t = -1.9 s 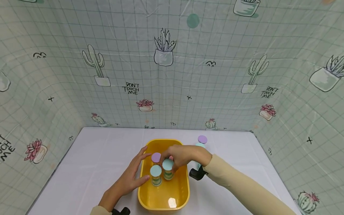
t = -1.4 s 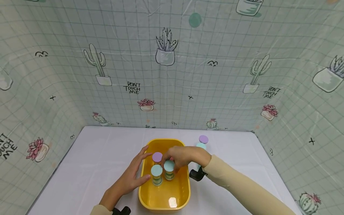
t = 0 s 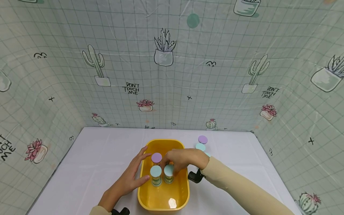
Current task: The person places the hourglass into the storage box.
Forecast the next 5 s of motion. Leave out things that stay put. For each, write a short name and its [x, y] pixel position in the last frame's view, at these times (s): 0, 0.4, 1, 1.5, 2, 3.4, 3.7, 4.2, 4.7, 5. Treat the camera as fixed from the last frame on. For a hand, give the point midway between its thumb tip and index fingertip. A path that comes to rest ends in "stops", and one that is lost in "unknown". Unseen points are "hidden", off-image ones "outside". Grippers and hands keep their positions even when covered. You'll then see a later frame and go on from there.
right hand: [170, 173] [169, 170] [183, 137] [203, 132] [205, 137] [202, 141] [204, 142] [207, 143] stops

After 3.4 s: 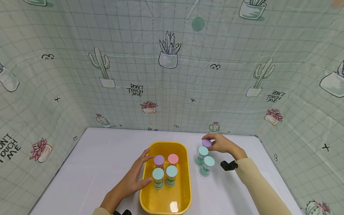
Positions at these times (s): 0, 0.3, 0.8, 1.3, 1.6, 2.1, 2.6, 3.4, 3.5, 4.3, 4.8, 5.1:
purple hourglass: [206, 145] [209, 145] [212, 147] [212, 147] [212, 147] [215, 138] [203, 132] [181, 145] [179, 147] [165, 169] [162, 181] [162, 183]
right hand: [205, 144] [207, 145] [211, 146] [209, 146] [210, 144] [213, 133] [201, 128] [179, 142] [177, 144] [163, 167] [161, 179] [161, 181]

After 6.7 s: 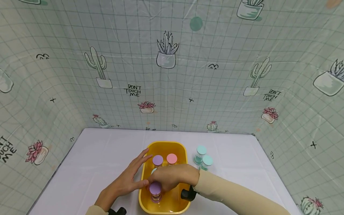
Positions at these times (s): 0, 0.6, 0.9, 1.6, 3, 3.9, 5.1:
right hand: [157, 190] [156, 190] [160, 179] [202, 145] [207, 158] [205, 158] [207, 161]

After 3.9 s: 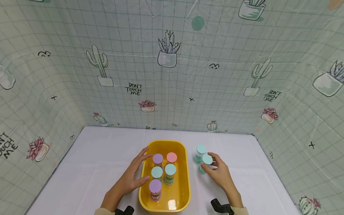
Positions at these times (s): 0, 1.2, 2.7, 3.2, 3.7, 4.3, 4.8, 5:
teal hourglass: [205, 164] [208, 166] [196, 155] [181, 161] [170, 177] [168, 186] stops
right hand: [205, 158] [206, 160] [194, 154] [179, 162] [169, 177] [168, 187] stops

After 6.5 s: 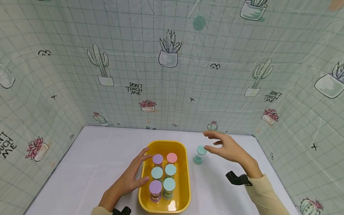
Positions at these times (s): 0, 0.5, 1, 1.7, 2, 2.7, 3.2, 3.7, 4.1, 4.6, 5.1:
teal hourglass: [200, 155] [200, 155] [200, 155] [200, 154] [200, 154] [200, 147] [194, 145] [175, 162] [165, 184] [164, 195] [163, 198]
right hand: [205, 140] [207, 144] [202, 146] [199, 148] [199, 149] [200, 142] [193, 141] [174, 161] [166, 182] [165, 196] [165, 198]

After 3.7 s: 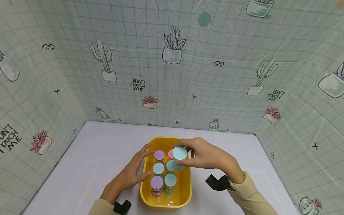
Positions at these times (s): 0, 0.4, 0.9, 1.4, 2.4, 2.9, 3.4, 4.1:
teal hourglass: [179, 158] [169, 179] [166, 190] [165, 193] [166, 191] stops
right hand: [177, 157] [168, 178] [167, 191] [167, 194] [167, 192] [165, 186] stops

